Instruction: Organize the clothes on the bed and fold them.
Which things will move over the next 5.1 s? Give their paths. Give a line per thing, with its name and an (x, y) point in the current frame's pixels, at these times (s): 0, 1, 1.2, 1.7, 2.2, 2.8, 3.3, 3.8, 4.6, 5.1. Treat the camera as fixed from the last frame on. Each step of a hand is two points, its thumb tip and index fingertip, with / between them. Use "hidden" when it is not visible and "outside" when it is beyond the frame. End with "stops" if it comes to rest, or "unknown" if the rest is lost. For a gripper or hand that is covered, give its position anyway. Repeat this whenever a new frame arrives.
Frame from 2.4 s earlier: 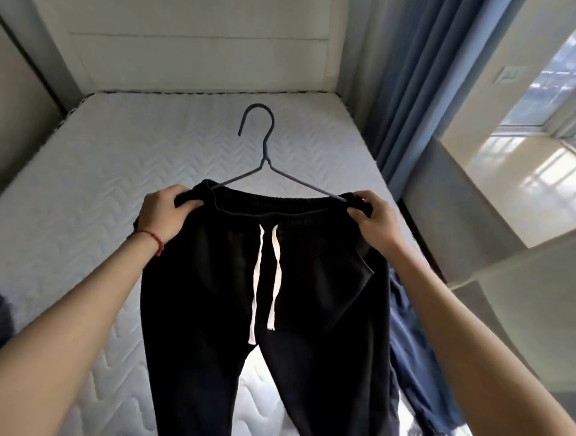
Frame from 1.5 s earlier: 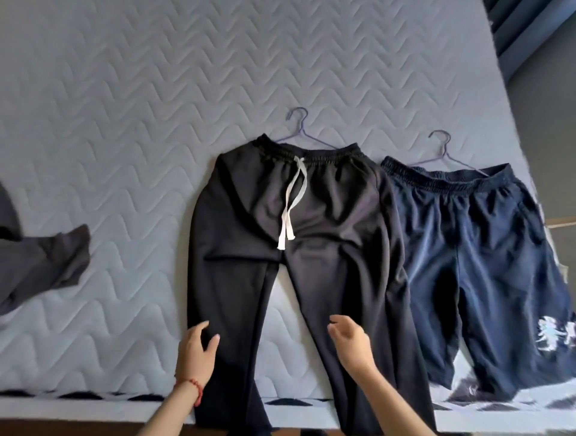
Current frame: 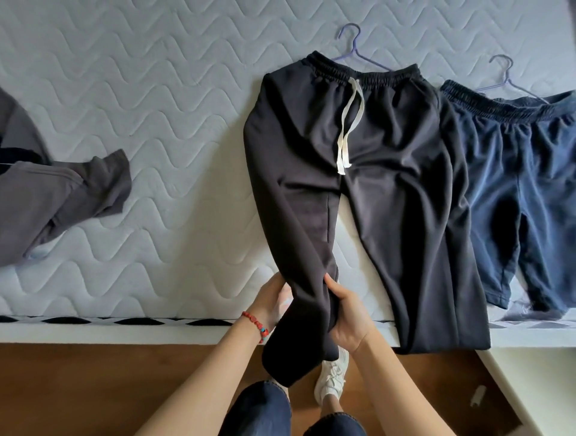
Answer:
black drawstring trousers on purple hanger: (351, 171) (353, 183) (353, 185) (355, 180) (350, 179) (349, 179) (352, 178) (348, 179) (333, 177) (340, 178)
left hand: (248, 292)/(248, 303) (233, 329)/(224, 340) (224, 344)/(221, 345) (251, 300)/(246, 289) (243, 240)/(234, 243) (253, 272)/(244, 283) (237, 321)/(228, 317) (364, 302)/(353, 294) (374, 326)/(387, 335) (350, 355)/(363, 363)
right hand: (319, 276)/(301, 279) (327, 338)/(336, 347) (332, 362)/(330, 357) (353, 321)/(348, 318) (317, 261)/(323, 266) (330, 277)/(343, 277) (354, 321)/(360, 303) (381, 311)/(390, 314) (489, 334)/(491, 328) (447, 352)/(437, 338)

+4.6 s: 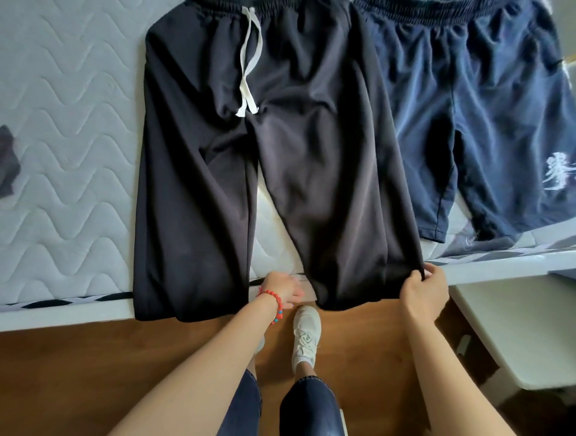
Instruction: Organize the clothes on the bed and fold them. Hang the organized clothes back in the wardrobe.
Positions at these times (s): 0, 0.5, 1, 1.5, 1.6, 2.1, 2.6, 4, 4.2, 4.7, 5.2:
grey-purple T-shirt on blue hanger: (7, 164) (7, 164) (7, 164) (7, 164) (7, 164) (7, 164) outside outside stops
left hand: (294, 279)/(308, 288) (221, 307)/(230, 313) outside outside outside outside outside outside unknown
right hand: (418, 272)/(424, 266) (345, 293)/(342, 280) (141, 360)/(124, 374) outside outside outside outside outside outside unknown

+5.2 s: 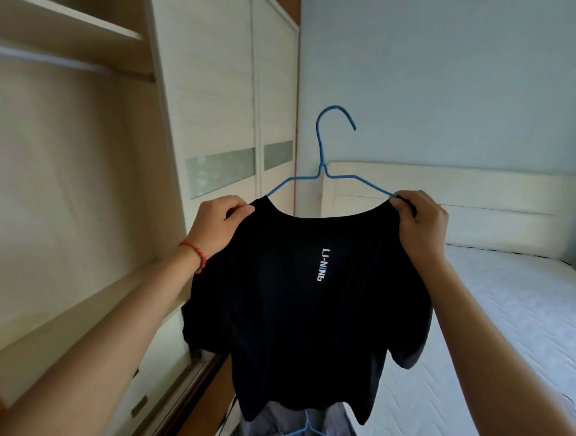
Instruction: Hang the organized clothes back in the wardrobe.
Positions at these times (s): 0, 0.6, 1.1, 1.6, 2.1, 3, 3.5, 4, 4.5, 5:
black Li-Ning T-shirt on blue hanger: (311, 310) outside outside outside outside outside outside outside outside outside
left hand: (250, 206)/(254, 215) (489, 196)/(468, 206) outside outside (496, 365)/(490, 370) outside outside outside outside outside
right hand: (399, 200)/(391, 199) outside unknown

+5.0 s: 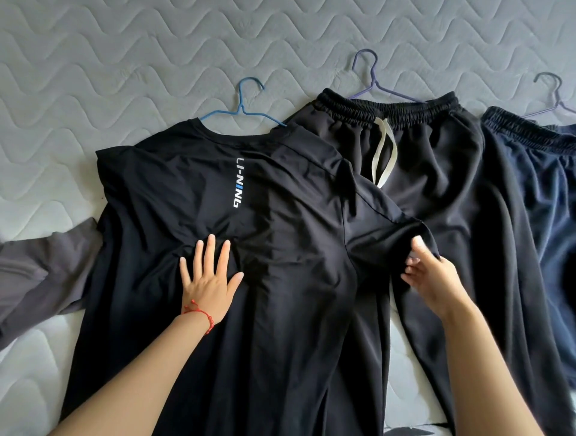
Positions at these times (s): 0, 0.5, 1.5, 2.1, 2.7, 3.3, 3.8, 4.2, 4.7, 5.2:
black Li-Ning T-shirt on blue hanger: (236, 283) (236, 283) (234, 287) (233, 285) (236, 286) (229, 286) (228, 260) (229, 255) (227, 279) (227, 279)
left hand: (239, 264)/(220, 245) (240, 264)/(221, 244) (241, 272)/(224, 241) (418, 268)/(408, 242) (395, 243)/(394, 250) (374, 276)/(374, 263) (346, 209)/(354, 214) (370, 186)/(367, 164) (226, 255)/(219, 236) (94, 184)/(88, 166)
right hand: (408, 235)/(405, 250) (410, 232)/(408, 236) (441, 273)/(438, 264) (432, 282)/(434, 269) (442, 267)/(431, 257) (420, 248)/(415, 248) (437, 261)/(438, 268) (438, 258)/(466, 243) (244, 245)/(247, 223) (227, 253)/(234, 227)

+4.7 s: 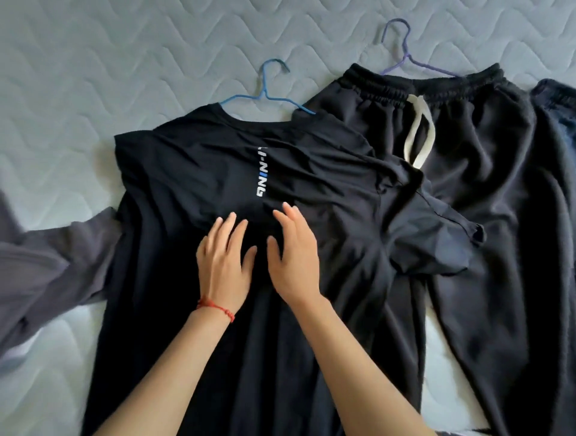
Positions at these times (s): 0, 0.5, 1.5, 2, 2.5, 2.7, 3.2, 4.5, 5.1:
black Li-Ning T-shirt on blue hanger: (252, 279) (252, 279) (262, 262) (239, 263) (254, 267) (246, 271) (247, 291) (272, 301) (281, 274)
left hand: (253, 246)/(245, 226) (116, 171)/(111, 153) (183, 175)/(178, 157) (40, 150)/(35, 142) (105, 176)/(102, 181) (39, 180)/(36, 182) (131, 333)/(117, 325) outside outside
right hand: (272, 236)/(275, 212) (252, 244)/(260, 217) (254, 246)/(261, 220) (253, 246)/(261, 219) (252, 246)/(261, 219) (253, 246)/(262, 221) (312, 362)/(324, 331) outside outside

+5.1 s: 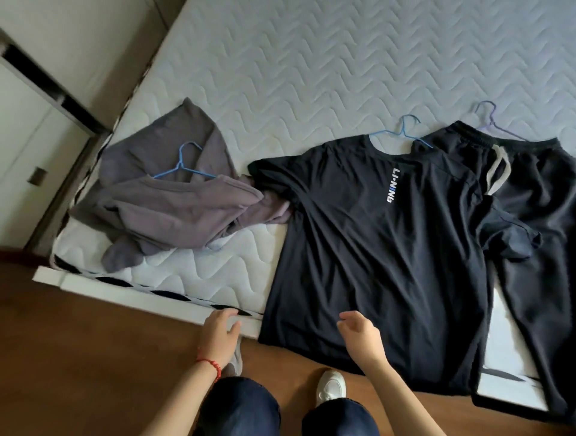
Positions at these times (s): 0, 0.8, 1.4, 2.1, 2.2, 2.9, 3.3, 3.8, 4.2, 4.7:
grey-purple T-shirt on blue hanger: (176, 202) (187, 209) (145, 209) outside hidden hidden outside (208, 158) (231, 197) (233, 201)
left hand: (236, 323)/(237, 313) (136, 187)/(135, 177) (57, 191)/(52, 187) unknown
right hand: (341, 320)/(339, 312) (235, 194)/(243, 182) (195, 178)/(196, 176) unknown

